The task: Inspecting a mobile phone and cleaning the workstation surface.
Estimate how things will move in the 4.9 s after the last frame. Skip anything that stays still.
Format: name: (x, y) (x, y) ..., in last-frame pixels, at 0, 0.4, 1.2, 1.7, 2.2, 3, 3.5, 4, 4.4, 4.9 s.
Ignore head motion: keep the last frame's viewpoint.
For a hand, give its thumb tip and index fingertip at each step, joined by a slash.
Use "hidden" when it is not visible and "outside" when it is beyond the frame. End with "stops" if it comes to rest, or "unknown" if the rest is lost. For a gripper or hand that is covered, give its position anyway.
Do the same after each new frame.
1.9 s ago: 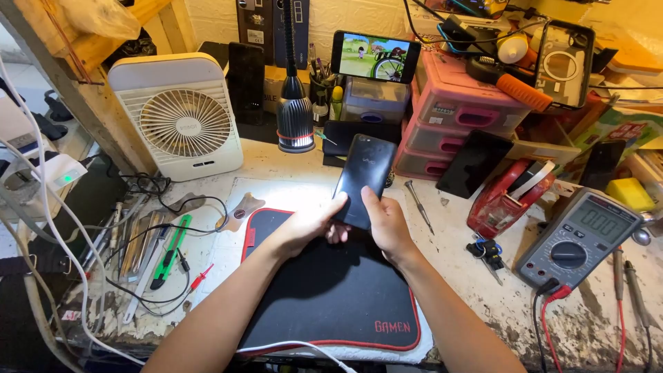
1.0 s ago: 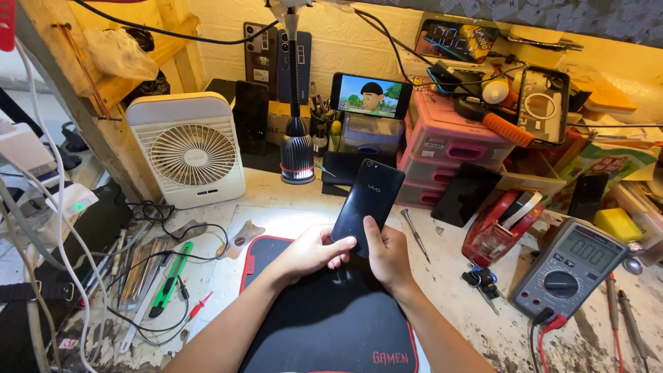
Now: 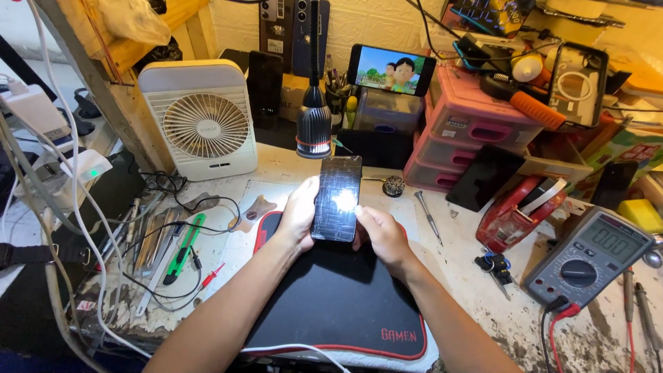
black Vivo phone with cracked screen: (337, 199) (353, 205) (355, 206) (353, 215) stops
left hand: (317, 176)/(332, 177) (344, 200)/(351, 203) (344, 197)/(352, 191) (341, 193)/(351, 197) (339, 193)/(351, 197) (348, 197)/(352, 201) (346, 198)/(351, 206) stops
right hand: (356, 208)/(347, 231) (373, 198)/(366, 217) (369, 198)/(368, 235) (373, 197)/(371, 232) (374, 199)/(370, 232) (370, 203)/(369, 227) (365, 206)/(367, 228) (364, 206)/(366, 228) (363, 208)/(367, 229) (367, 204)/(367, 228)

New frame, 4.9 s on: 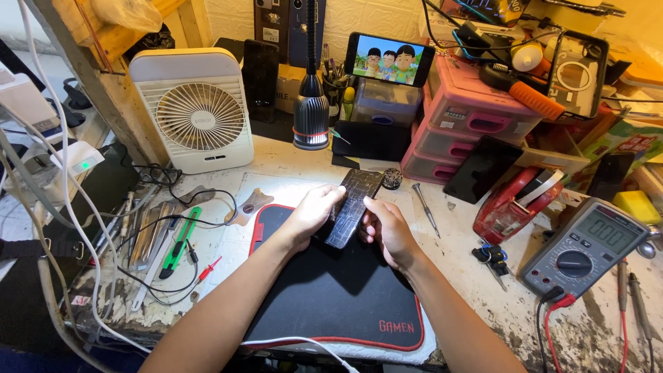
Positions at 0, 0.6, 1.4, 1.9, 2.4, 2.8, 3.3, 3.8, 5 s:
left hand: (343, 187)/(346, 199) (332, 186)/(345, 201) (331, 179)/(343, 184) (332, 181)/(341, 184) (335, 182)/(344, 186) (333, 181)/(343, 189) (332, 182)/(342, 189) (332, 180)/(342, 187) (327, 183)/(336, 196)
right hand: (365, 197)/(364, 220) (358, 197)/(364, 230) (351, 204)/(362, 238) (351, 206)/(358, 237) (350, 210)/(357, 237) (351, 215)/(355, 237) (353, 218)/(354, 237) (353, 217)/(354, 236) (352, 211)/(355, 236)

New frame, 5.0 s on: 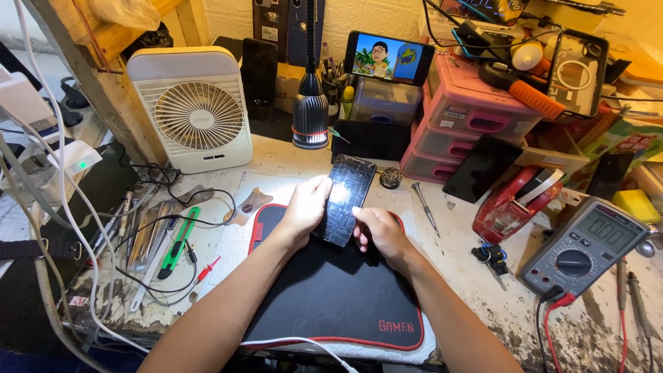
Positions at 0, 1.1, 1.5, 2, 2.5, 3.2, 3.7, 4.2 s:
black Vivo phone with cracked screen: (344, 201) (376, 177) (383, 182) (387, 187) (387, 185) (389, 181) (381, 176) (375, 183)
left hand: (327, 182)/(336, 196) (362, 192)/(361, 229) (367, 202)/(360, 234) (375, 224)/(361, 254) (371, 212)/(362, 242) (355, 196)/(359, 207) (354, 193)/(358, 202) (349, 192)/(346, 177)
right hand: (352, 211)/(355, 236) (380, 190)/(375, 225) (385, 184)/(377, 217) (395, 174)/(387, 201) (424, 178)/(391, 201) (407, 178)/(395, 194) (412, 175)/(390, 190) (394, 186)/(372, 204)

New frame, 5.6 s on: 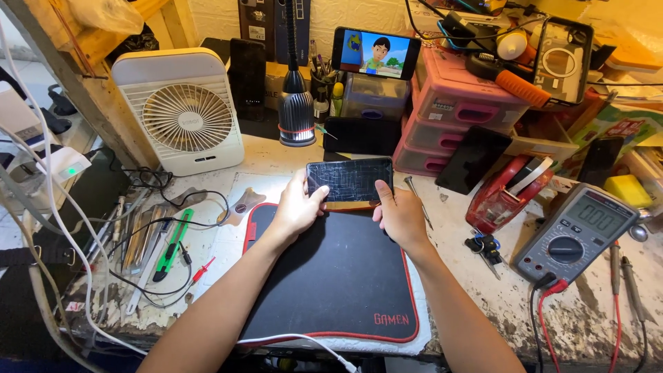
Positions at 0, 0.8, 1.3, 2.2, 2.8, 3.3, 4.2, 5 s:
black Vivo phone with cracked screen: (350, 181) (358, 192) (357, 191) (347, 212) (348, 212) (353, 207) (353, 205) (352, 211)
left hand: (325, 188)/(319, 179) (333, 192)/(324, 185) (334, 189)/(326, 177) (338, 187)/(331, 195) (339, 189)/(334, 195) (329, 181)/(336, 184) (338, 199)/(331, 183) (338, 208)/(342, 192)
right hand: (378, 180)/(375, 221) (393, 179)/(384, 193) (370, 188)/(374, 175) (364, 196)/(358, 204) (363, 193)/(358, 202) (367, 192)/(366, 195) stops

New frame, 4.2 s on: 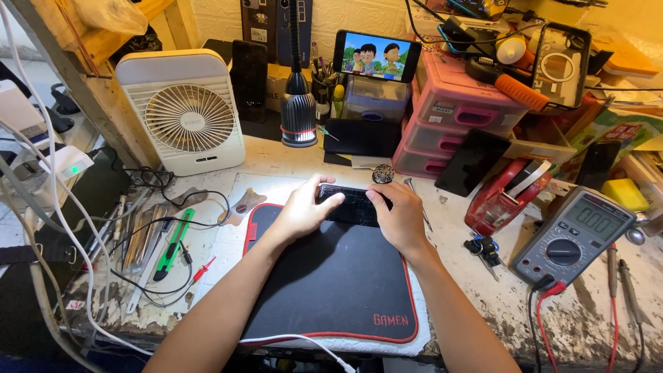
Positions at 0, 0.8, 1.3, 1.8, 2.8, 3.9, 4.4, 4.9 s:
black Vivo phone with cracked screen: (353, 205) (352, 211) (334, 178) (378, 174) (437, 160) (433, 158) stops
left hand: (339, 199)/(331, 183) (339, 208)/(342, 193) (321, 188)/(317, 178) (342, 210)/(346, 182) (349, 209)/(357, 199) (348, 208)/(357, 204) stops
right hand: (368, 191)/(368, 193) (366, 193)/(366, 196) (373, 193)/(372, 195) (392, 175)/(389, 175) (456, 171)/(453, 162) (436, 176)/(445, 171) (422, 182)/(417, 170) (446, 182)/(448, 167)

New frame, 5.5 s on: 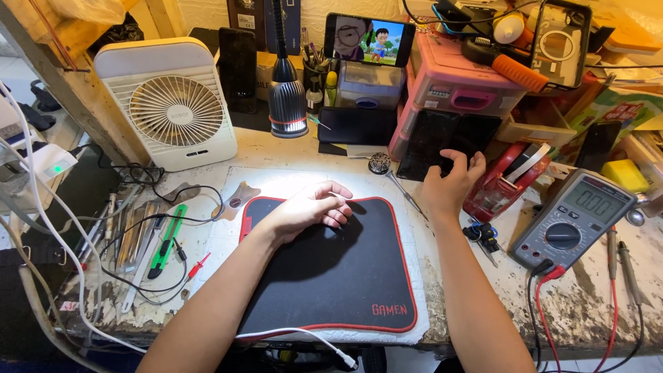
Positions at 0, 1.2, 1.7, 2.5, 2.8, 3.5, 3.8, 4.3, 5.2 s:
right hand: (438, 172)/(442, 157) (443, 175)/(482, 143) (438, 173)/(489, 141) (457, 159)/(500, 137) (468, 157)/(497, 135) (451, 148)/(497, 133) (448, 151)/(490, 132) (450, 155)/(487, 134) (422, 146)/(438, 113)

